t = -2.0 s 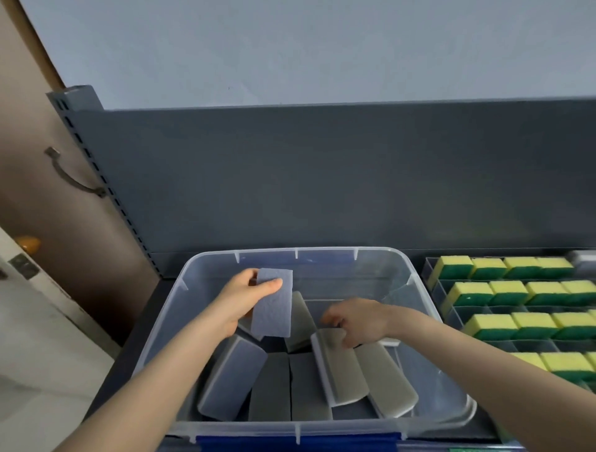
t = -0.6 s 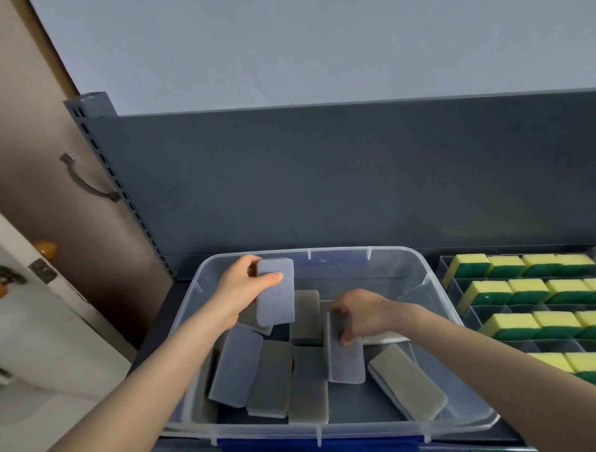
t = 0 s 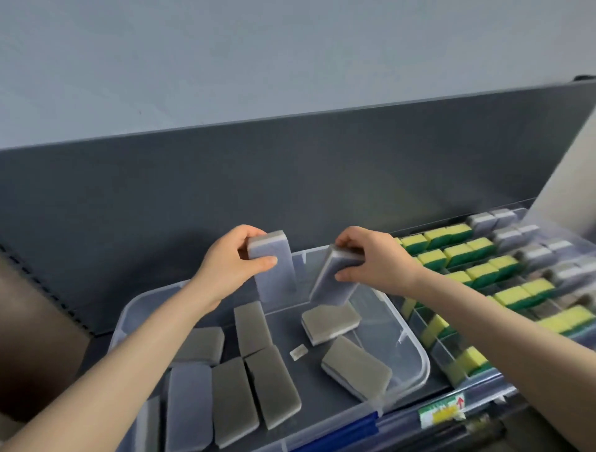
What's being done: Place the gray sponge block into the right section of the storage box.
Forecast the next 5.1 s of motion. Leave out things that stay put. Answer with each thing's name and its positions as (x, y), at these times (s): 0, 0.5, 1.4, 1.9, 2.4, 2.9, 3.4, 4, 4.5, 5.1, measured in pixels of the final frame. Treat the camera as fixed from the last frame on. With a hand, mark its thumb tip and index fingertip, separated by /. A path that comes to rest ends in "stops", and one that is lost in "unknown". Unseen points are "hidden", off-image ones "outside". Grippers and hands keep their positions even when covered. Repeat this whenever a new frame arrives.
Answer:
gray sponge block: (274, 267) (387, 246) outside outside (571, 184) (552, 189) (539, 202) (531, 209) (525, 215) (530, 214)
gray sponge block: (335, 277) (458, 263) outside outside outside (582, 193) (566, 200) (553, 205) (542, 211) (548, 209)
left hand: (274, 260)/(267, 240) (389, 243)/(383, 220) outside outside (565, 181)/(564, 165) (547, 191)/(544, 177) (535, 200)/(529, 188) (529, 208)/(522, 196) (521, 215)/(516, 205) (545, 206)/(526, 192)
right hand: (336, 275)/(337, 246) (463, 262)/(465, 230) outside outside outside (590, 195)/(579, 181) (571, 201)/(559, 189) (557, 204)/(541, 197) (548, 211)/(529, 205) (556, 202)/(537, 189)

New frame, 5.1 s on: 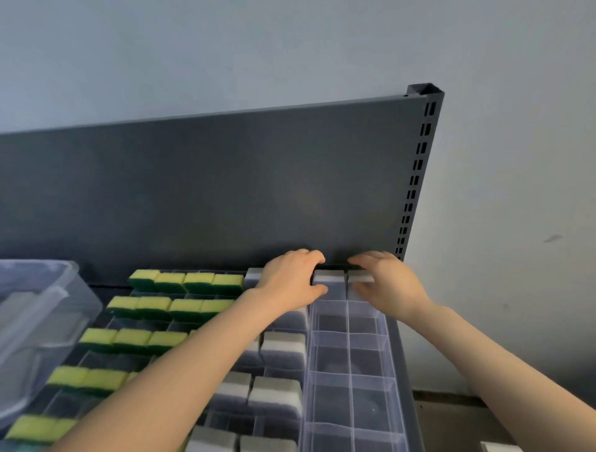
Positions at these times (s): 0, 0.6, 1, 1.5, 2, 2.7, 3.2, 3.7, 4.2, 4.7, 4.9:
gray sponge block: hidden hidden hidden (38, 336) (38, 336) (38, 336) outside outside outside outside outside
gray sponge block: hidden hidden hidden outside outside outside outside outside outside (2, 342) (7, 343)
left hand: (328, 282)/(324, 255) (132, 327)/(129, 310) outside outside outside outside outside outside outside outside outside
right hand: (357, 281)/(349, 255) (232, 317)/(228, 296) (62, 358)/(65, 327) outside outside (24, 331)/(36, 322) outside outside outside/(16, 350) outside/(30, 335) (14, 318)/(20, 303)

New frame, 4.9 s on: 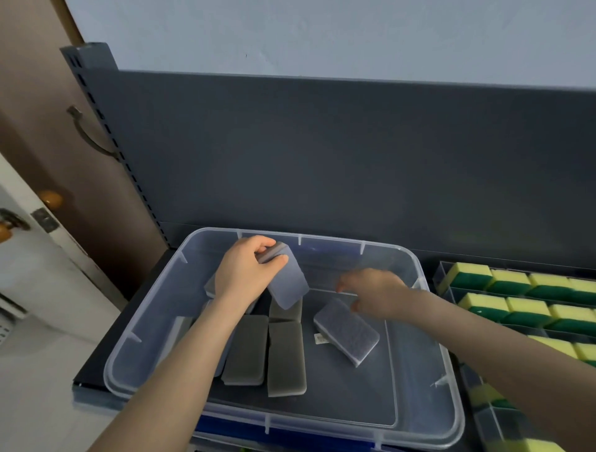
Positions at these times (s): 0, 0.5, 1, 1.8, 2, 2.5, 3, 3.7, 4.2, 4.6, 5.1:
gray sponge block: (284, 277) (286, 275) (292, 275) (436, 278) (587, 321) outside outside outside outside outside outside
gray sponge block: (346, 331) (355, 336) (354, 287) (532, 313) outside outside outside outside outside outside outside
left hand: (282, 254)/(275, 242) (284, 253)/(279, 240) (293, 267)/(290, 244) (433, 263)/(443, 231) (576, 300)/(592, 262) outside outside outside outside outside outside
right hand: (351, 303)/(335, 286) (342, 329)/(335, 302) (353, 287)/(347, 262) (523, 304)/(526, 259) outside outside outside outside outside outside outside

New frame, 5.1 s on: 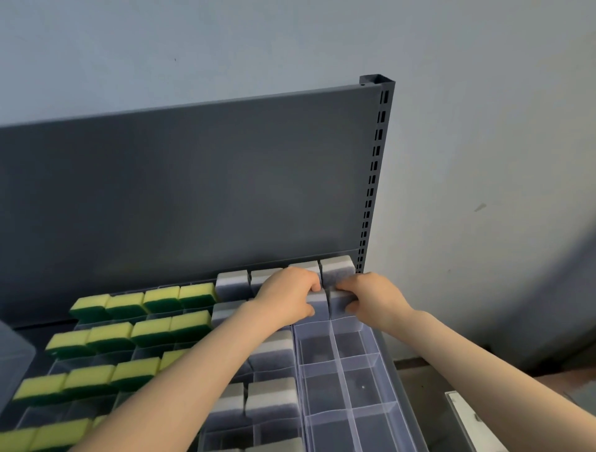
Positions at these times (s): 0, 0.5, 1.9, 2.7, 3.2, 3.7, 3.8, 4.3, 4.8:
left hand: (314, 306)/(318, 285) (311, 288)/(308, 257) outside outside outside outside outside outside outside
right hand: (355, 301)/(339, 295) (345, 288)/(332, 270) outside outside outside outside outside outside outside

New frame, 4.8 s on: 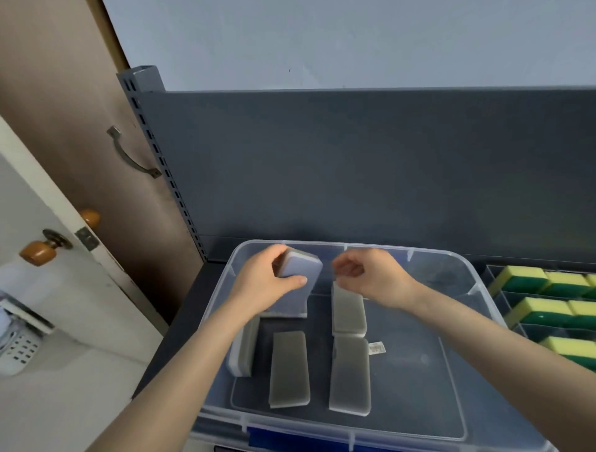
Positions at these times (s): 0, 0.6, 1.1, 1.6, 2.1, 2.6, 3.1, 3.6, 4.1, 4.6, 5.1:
gray sponge block: (294, 281) (276, 266) (284, 268) (287, 278) (302, 284) (410, 275) outside outside outside outside outside
gray sponge block: (290, 368) (286, 380) (345, 315) (350, 327) (371, 314) (494, 317) outside outside hidden outside outside
left hand: (306, 278)/(292, 254) (282, 261)/(269, 246) (290, 263)/(277, 247) (294, 267)/(279, 242) (309, 278)/(301, 255) (414, 269)/(419, 237) outside outside outside outside outside
right hand: (338, 280)/(331, 267) (289, 392)/(293, 348) (364, 331)/(352, 306) (345, 323)/(331, 298) (377, 309)/(372, 275) (502, 317)/(503, 273) outside outside outside outside outside

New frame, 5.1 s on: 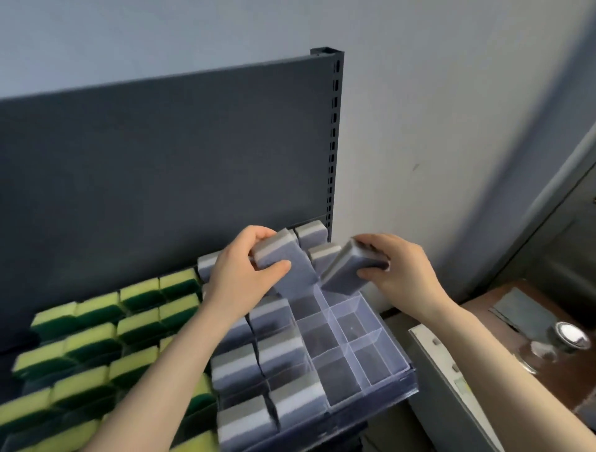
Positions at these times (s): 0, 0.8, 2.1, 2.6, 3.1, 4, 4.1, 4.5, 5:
gray sponge block: (286, 265) (306, 274) (314, 294) (315, 292) hidden hidden hidden hidden hidden
gray sponge block: (351, 267) (359, 266) (343, 281) (356, 274) (356, 274) hidden hidden hidden hidden
left hand: (286, 261)/(276, 239) (307, 274)/(298, 253) (308, 299)/(309, 278) (314, 279)/(301, 247) (151, 342)/(126, 308) outside outside outside outside
right hand: (364, 272)/(353, 239) (364, 272)/(346, 246) (353, 285)/(341, 283) (338, 268)/(321, 246) (234, 301)/(213, 273) outside outside outside outside

